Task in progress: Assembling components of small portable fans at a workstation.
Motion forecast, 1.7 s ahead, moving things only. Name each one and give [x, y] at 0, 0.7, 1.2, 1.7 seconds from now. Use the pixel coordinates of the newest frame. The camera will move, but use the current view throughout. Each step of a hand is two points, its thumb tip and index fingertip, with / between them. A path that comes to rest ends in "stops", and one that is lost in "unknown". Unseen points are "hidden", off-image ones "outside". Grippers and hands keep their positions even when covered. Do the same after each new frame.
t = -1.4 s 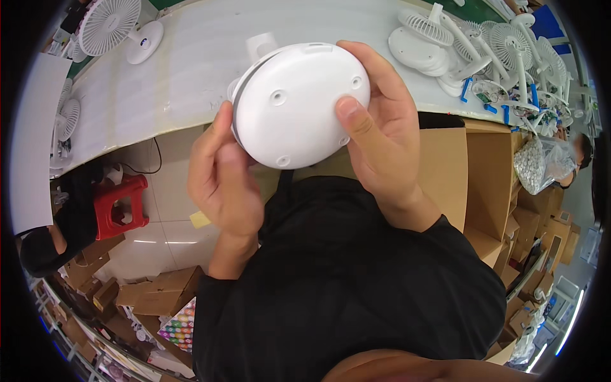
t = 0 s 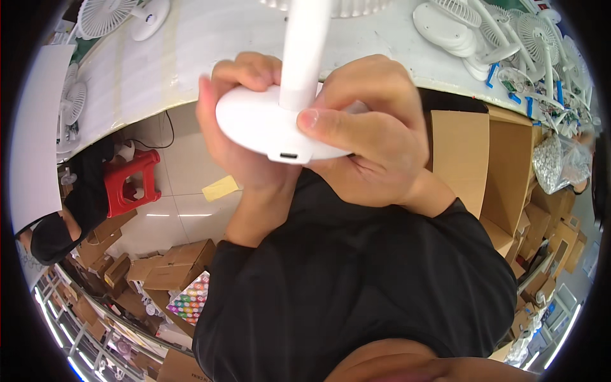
white portable fan with round base: [291, 117] [289, 126] [281, 124] [281, 128]
left hand: [210, 82]/[257, 89] [204, 107]/[260, 92] [186, 83]/[256, 80] [178, 119]/[267, 116]
right hand: [295, 158]/[295, 132] [305, 168]/[267, 72] [303, 170]/[274, 70] [290, 178]/[256, 80]

